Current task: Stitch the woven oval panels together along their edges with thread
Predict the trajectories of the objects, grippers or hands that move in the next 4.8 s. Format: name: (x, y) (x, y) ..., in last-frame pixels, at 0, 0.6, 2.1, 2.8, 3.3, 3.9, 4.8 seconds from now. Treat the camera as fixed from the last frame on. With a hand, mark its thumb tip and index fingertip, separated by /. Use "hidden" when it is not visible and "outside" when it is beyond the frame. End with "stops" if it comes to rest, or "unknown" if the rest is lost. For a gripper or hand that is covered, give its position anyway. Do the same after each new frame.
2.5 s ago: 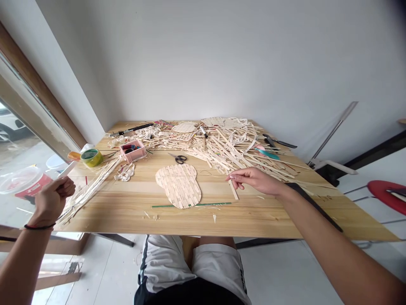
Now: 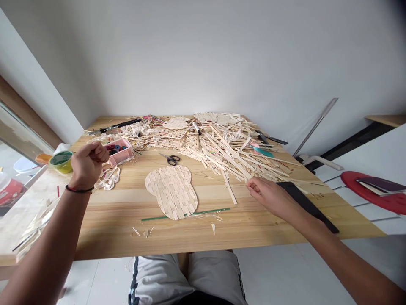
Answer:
thin brown thread: hidden (164, 181) (167, 180) (180, 182) (183, 179) (189, 177) (195, 176)
left hand: (103, 142)/(94, 155) (148, 169)/(136, 179) (161, 177)/(154, 192) (157, 170)/(161, 185) (152, 166)/(166, 176) (158, 172)/(162, 182) (156, 174)/(157, 180)
right hand: (248, 186)/(249, 190) (181, 169)/(176, 168) (173, 170)/(173, 177) (186, 161)/(184, 164) (188, 161)/(187, 165) (190, 160)/(188, 164) (190, 159)/(189, 161)

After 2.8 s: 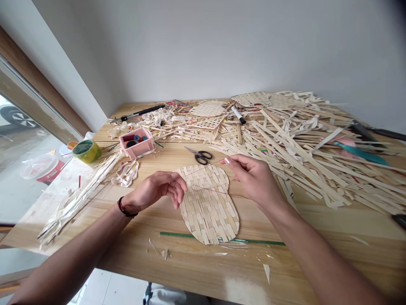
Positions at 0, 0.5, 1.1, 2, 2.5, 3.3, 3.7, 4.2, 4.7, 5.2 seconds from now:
thin brown thread: (213, 190) (217, 185) (227, 184) (236, 184) (239, 183) (239, 184) (219, 183) (244, 183) stops
left hand: (180, 172)/(186, 192) (174, 164)/(192, 179) (183, 174)/(186, 187) (179, 176)/(179, 183) (179, 177)/(180, 182) (177, 177)/(176, 184) (181, 182)/(183, 192) (187, 187)/(190, 198) (183, 185)/(188, 194) (185, 184)/(188, 193)
right hand: (224, 160)/(218, 164) (226, 160)/(221, 165) (228, 159)/(223, 163) (228, 157)/(225, 159) (236, 154)/(228, 154) (239, 152)/(234, 154) (219, 164)/(212, 160) (188, 194)/(192, 202) (192, 192)/(194, 199) (189, 195)/(190, 201)

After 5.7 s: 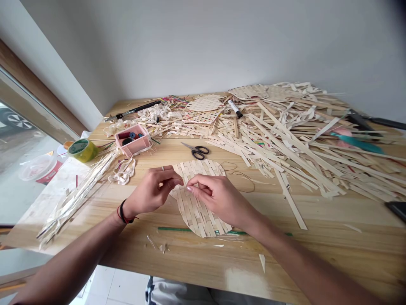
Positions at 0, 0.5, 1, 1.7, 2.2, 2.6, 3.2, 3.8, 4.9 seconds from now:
left hand: (179, 179)/(183, 188) (178, 180)/(182, 188) (178, 170)/(180, 185) (191, 189)/(188, 193) (189, 189)/(186, 193) (188, 189)/(185, 193) (188, 191)/(184, 194) (188, 198)/(181, 200) (189, 193)/(180, 195)

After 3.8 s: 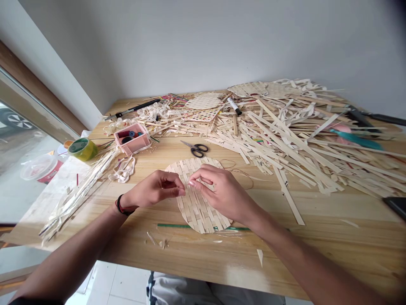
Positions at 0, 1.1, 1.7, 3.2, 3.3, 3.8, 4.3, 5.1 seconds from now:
left hand: (187, 195)/(180, 197) (188, 190)/(179, 192) (187, 186)/(182, 192) (188, 188)/(182, 193) (186, 184)/(180, 191) (196, 197)/(188, 203) (191, 193)/(189, 197) (189, 190)/(190, 191)
right hand: (191, 180)/(189, 186) (191, 181)/(190, 188) (191, 181)/(194, 190) (189, 186)/(186, 187) (189, 187)/(187, 188) (183, 185)/(183, 187) (186, 180)/(187, 182) (188, 180)/(190, 182)

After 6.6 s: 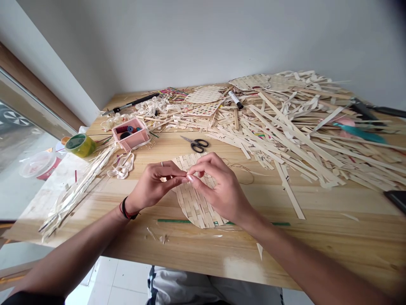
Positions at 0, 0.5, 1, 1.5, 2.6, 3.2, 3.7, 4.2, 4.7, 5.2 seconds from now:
left hand: (192, 181)/(192, 181) (189, 176)/(188, 180) (187, 177)/(186, 179) (187, 178)/(186, 183) (191, 177)/(188, 179) (188, 173)/(184, 176) (189, 175)/(184, 182) (192, 178)/(187, 184) (186, 174)/(186, 180) (183, 169)/(180, 176)
right hand: (192, 174)/(188, 178) (187, 174)/(182, 172) (189, 176)/(189, 179) (193, 177)/(192, 179) (198, 174)/(189, 180) (190, 176)/(188, 173) (195, 172)/(190, 176) (194, 173)/(192, 177) (188, 177)/(189, 177) (186, 179)/(188, 177)

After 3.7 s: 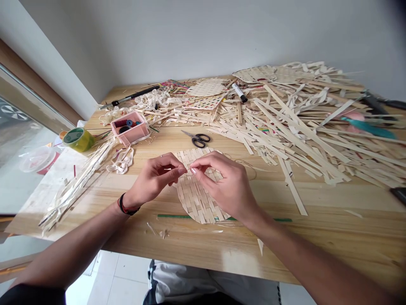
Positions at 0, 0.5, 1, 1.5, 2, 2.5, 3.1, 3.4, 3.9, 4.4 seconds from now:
left hand: (189, 170)/(185, 177) (193, 173)/(188, 179) (187, 169)/(186, 175) (184, 164)/(180, 172) (185, 166)/(183, 173) (186, 170)/(186, 176) stops
right hand: (196, 167)/(191, 171) (195, 168)/(193, 173) (189, 172)/(190, 172) (186, 174)/(188, 172) (188, 171)/(183, 167) (188, 170)/(184, 167) (189, 171)/(184, 169) (188, 170)/(185, 171) stops

